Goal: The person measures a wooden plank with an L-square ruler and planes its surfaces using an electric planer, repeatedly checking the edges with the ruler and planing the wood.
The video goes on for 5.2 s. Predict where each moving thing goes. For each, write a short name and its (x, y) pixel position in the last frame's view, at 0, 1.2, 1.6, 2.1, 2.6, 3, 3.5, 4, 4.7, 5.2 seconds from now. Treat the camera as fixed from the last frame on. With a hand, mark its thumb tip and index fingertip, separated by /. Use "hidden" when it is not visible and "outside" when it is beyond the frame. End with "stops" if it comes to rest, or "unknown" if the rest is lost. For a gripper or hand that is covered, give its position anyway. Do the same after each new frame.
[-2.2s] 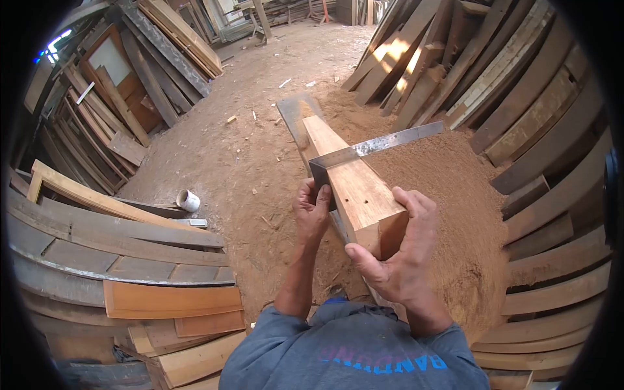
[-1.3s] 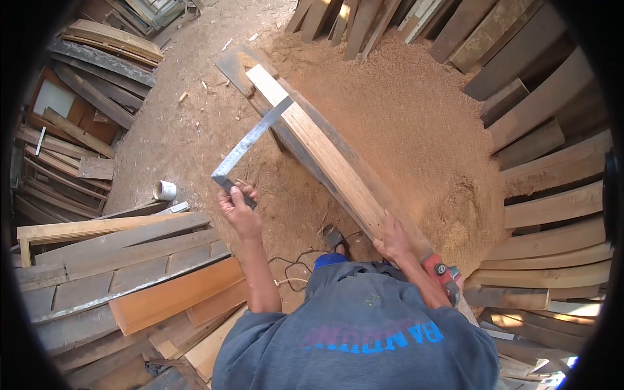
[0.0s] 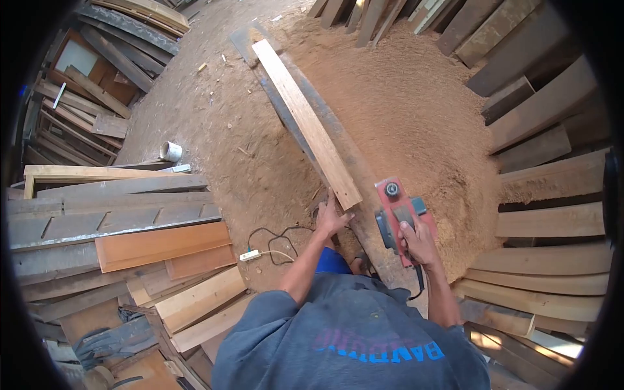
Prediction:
metal L-square ruler: (329, 198) (328, 196) (319, 199) (308, 202) (277, 190) (290, 193) (319, 226) (352, 250) (292, 196) (281, 207)
red electric planer: (400, 219) (297, 102) (347, 186) (329, 159) (277, 76) (318, 122) (358, 215) (309, 141) (264, 73) (250, 51)
left hand: (350, 217)/(327, 187) (347, 215)/(328, 187) (346, 211)/(339, 194) (326, 213)/(301, 197) (290, 194)/(269, 189) (296, 198)/(296, 200) (339, 243)/(342, 232) (350, 260)/(359, 249) (297, 202)/(295, 203) (292, 211)/(289, 213)
right hand: (402, 223)/(399, 220) (296, 90)/(298, 102) (352, 201)/(358, 175) (331, 163)/(335, 162) (274, 65)/(276, 74) (323, 120)/(324, 130) (360, 232)/(366, 217) (312, 140)/(317, 148) (264, 65)/(270, 75) (250, 42)/(256, 54)

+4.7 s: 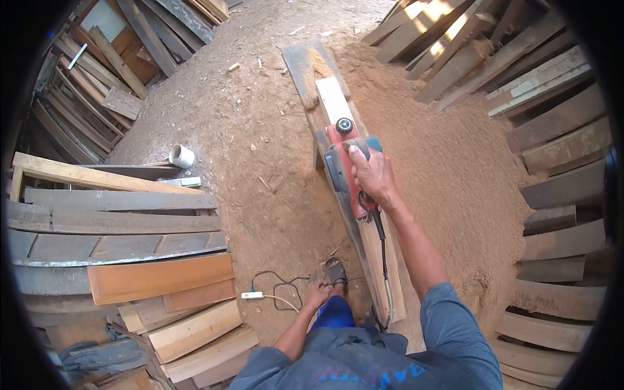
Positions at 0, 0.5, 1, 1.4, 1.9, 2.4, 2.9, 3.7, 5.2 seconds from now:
metal L-square ruler: (325, 278) (307, 280) (288, 295) (301, 279) (358, 278) (373, 327) (374, 333) (331, 234) (350, 238)
red electric planer: (352, 166) (334, 117) (333, 89) (394, 204) (407, 318) (401, 307) (381, 237) (348, 133) (436, 316)
left hand: (330, 287)/(326, 284) (319, 289)/(314, 288) (302, 300)/(300, 300) (317, 283)/(313, 282) (367, 289)/(369, 275) (376, 340)/(382, 329) (374, 342)/(378, 332) (339, 239)/(336, 235) (371, 246)/(351, 231)
right hand: (351, 148)/(351, 159) (330, 91)/(333, 111) (327, 60)/(326, 75) (407, 197)/(398, 205) (414, 340)/(411, 324) (406, 328)/(404, 317) (389, 239)/(384, 240) (348, 109)/(352, 130) (443, 321)/(438, 323)

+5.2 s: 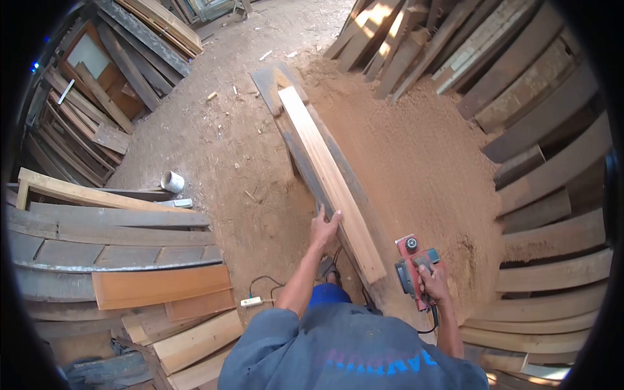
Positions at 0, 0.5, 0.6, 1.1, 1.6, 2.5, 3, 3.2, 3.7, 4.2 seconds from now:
light wooden plank: (331, 175) (334, 182) (334, 183) (331, 182) (336, 147) (315, 165) (316, 165) (314, 161) (303, 143) (312, 151)
metal L-square ruler: (321, 210) (346, 252) (347, 254) (294, 244) (228, 195) (320, 129) (329, 132) (322, 125) (314, 106) (315, 113)
red electric planer: (417, 270) (413, 310) (413, 310) (413, 293) stops
left hand: (339, 212)/(322, 206) (368, 269)/(348, 249) (369, 273)/(350, 249) (287, 257)/(283, 253) (225, 242)/(224, 243) (292, 166)/(291, 159) (298, 166)/(300, 161) (292, 154)/(293, 150) (287, 130)/(288, 126) (289, 137)/(290, 134)
right hand: (421, 266)/(418, 273) (416, 312)/(414, 318) (416, 311)/(414, 315) (363, 281)/(384, 261) (382, 205)/(419, 169) (321, 240)/(377, 187) (318, 249)/(371, 196) (316, 255)/(367, 200) (316, 262)/(368, 203) (332, 265)/(377, 213)

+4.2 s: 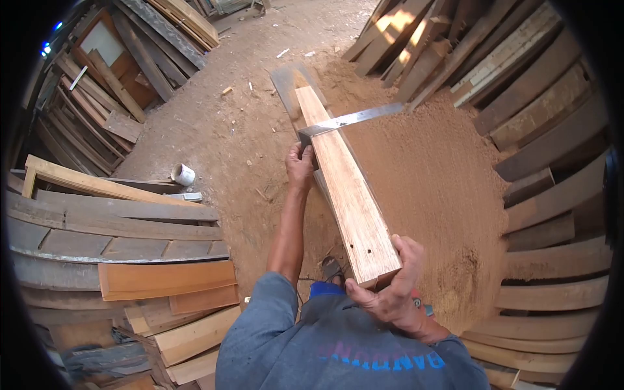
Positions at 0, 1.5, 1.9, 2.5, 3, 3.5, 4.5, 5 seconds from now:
light wooden plank: (337, 171) (341, 191) (342, 188) (339, 181) (338, 181) (339, 180) (341, 173) (341, 173)
metal L-square ruler: (336, 123) (357, 272) (356, 271) (358, 271) (355, 271) (344, 277) (304, 262) (290, 269)
red electric planer: (419, 304) (424, 299) (399, 302) (365, 201) (392, 260) (386, 271) (324, 138) (301, 94)
left hand: (308, 145)/(310, 142) (376, 292)/(359, 262) (370, 290)/(360, 265) (373, 292)/(358, 263) (371, 289)/(358, 262) (371, 290)/(363, 262) (323, 269)/(307, 256) (309, 272)/(291, 264)
right hand: (349, 282)/(396, 238) (430, 309)/(423, 306) (404, 316)/(400, 307) (370, 190)/(365, 193) (399, 267)/(395, 271) (388, 282)/(388, 278) (324, 128)/(326, 135) (299, 77)/(304, 91)

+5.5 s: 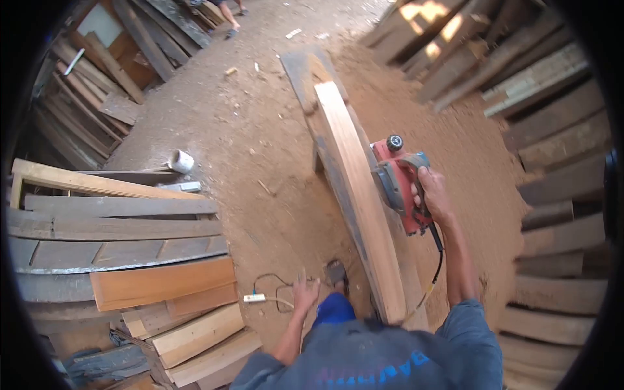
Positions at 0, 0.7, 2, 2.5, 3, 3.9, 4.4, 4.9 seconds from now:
light wooden plank: (361, 185) (360, 196) (388, 178) (390, 144) (367, 177) (360, 187) (362, 182) (362, 168)
metal L-square ruler: (301, 276) (371, 285) (253, 222) (270, 155) (405, 170) (367, 124) (368, 120) (342, 83)
red electric planer: (404, 182) (426, 348) (425, 339) stops
left hand: (320, 281)/(304, 270) (390, 301)/(375, 278) (242, 269)/(240, 269) (262, 220)/(256, 215) (346, 208)/(344, 198) (327, 147)/(329, 141) (326, 145)/(330, 142) (316, 99)/(318, 98)
right hand: (421, 165)/(408, 173) (431, 347)/(426, 350) (449, 339)/(498, 303) (496, 340)/(586, 262) (380, 376)/(471, 310) (361, 379)/(444, 319) (364, 383)/(446, 314) (380, 387)/(451, 302)

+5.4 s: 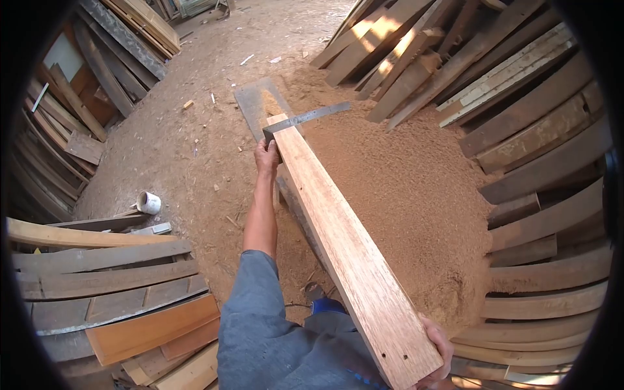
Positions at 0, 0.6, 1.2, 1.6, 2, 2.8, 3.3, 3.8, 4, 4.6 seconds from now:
light wooden plank: (327, 214) (326, 213) (364, 350) (370, 360) (347, 269) (346, 263) (346, 261) (336, 247) (335, 243) (330, 234)
metal L-square ruler: (294, 121) (295, 120) (222, 223) (220, 280) (259, 300) (353, 318) stops
red electric planer: (408, 346) (408, 346) (408, 346) (408, 346) (408, 346) (410, 349) (422, 352) (402, 348) (396, 336) (368, 303)
left hand: (273, 140)/(274, 137) (273, 139)/(275, 136) (227, 254)/(227, 256) (229, 307)/(229, 307) (255, 319)/(254, 317) (368, 327)/(351, 308) (377, 331)/(358, 310) (367, 326)/(355, 312) (369, 329)/(358, 313) (377, 333)/(359, 312)
right hand: (403, 372)/(410, 315) outside/(431, 327) (396, 389)/(502, 296) (398, 370)/(471, 330) (374, 345)/(393, 319) (410, 357)/(411, 347) (424, 353)/(419, 351) (405, 356)/(401, 346) (398, 341)/(393, 329) (366, 301)/(365, 295)

